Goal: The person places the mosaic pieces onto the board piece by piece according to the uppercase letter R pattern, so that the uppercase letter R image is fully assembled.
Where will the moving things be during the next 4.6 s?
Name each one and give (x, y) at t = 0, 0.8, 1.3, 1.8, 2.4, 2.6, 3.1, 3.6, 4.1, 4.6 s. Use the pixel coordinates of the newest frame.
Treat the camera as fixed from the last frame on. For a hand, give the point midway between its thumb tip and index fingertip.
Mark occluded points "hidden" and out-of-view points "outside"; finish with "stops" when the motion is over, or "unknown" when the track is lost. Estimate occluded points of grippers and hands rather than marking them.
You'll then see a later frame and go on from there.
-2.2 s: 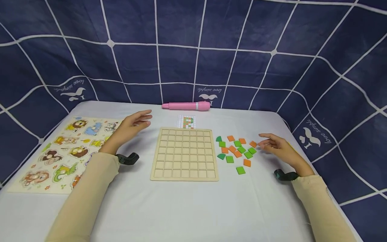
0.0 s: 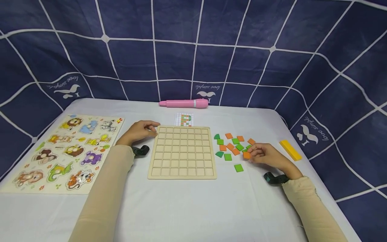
orange square tile: (247, 155) (232, 143) (215, 136) (200, 133) (188, 131) (183, 131) (178, 134) stops
right hand: (249, 159) (234, 145) (216, 138) (200, 134) (187, 131) (182, 132) (177, 135) (176, 136) (176, 136) (192, 137)

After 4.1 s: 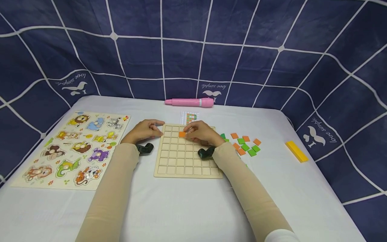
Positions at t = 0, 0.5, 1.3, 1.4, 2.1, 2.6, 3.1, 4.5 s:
right hand: (182, 135) (198, 136) (243, 145) (244, 145) (244, 153) (246, 162) (247, 168) (244, 164)

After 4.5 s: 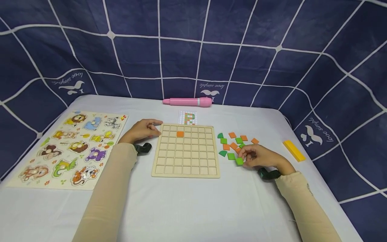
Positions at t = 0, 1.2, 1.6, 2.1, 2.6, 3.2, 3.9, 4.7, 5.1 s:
light green square tile: (239, 161) (203, 134) (196, 131) (190, 132) stops
right hand: (242, 164) (204, 134) (195, 132) (189, 133) (187, 134) (190, 133) (225, 138) (245, 143) (242, 148)

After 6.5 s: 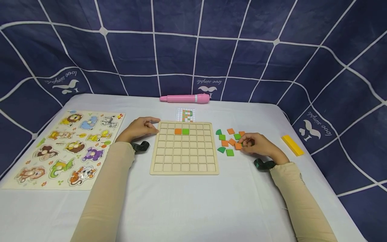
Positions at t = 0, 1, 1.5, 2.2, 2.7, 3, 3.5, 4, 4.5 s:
orange square tile: (238, 146) (217, 131) (204, 130) (195, 131) stops
right hand: (240, 149) (218, 132) (204, 130) (195, 132) (193, 132) (192, 132) (202, 128) (218, 126) (221, 128)

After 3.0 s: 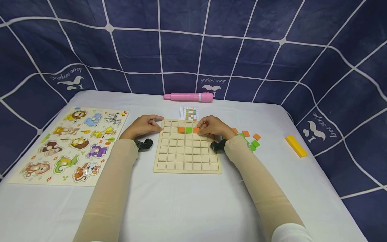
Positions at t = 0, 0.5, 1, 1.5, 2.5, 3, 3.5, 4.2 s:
dark green quarter-circle tile: (222, 131) (222, 131) (222, 131) (222, 131) (223, 131) (225, 129) (227, 125) (212, 126)
right hand: (196, 131) (206, 127) (221, 125) (224, 127) (224, 131) (224, 128) (224, 124) (211, 125)

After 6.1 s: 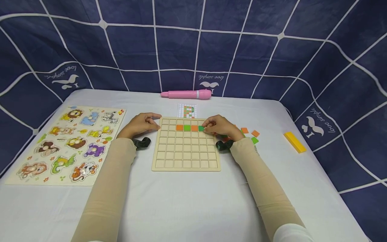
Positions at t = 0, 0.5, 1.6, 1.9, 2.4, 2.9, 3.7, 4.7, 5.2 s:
light green square tile: (232, 149) (232, 149) (232, 149) (232, 149) (232, 149) (232, 148) (228, 144) (195, 134) (183, 134)
right hand: (201, 129) (216, 129) (240, 140) (236, 146) (234, 151) (234, 151) (232, 145) (196, 134) (182, 134)

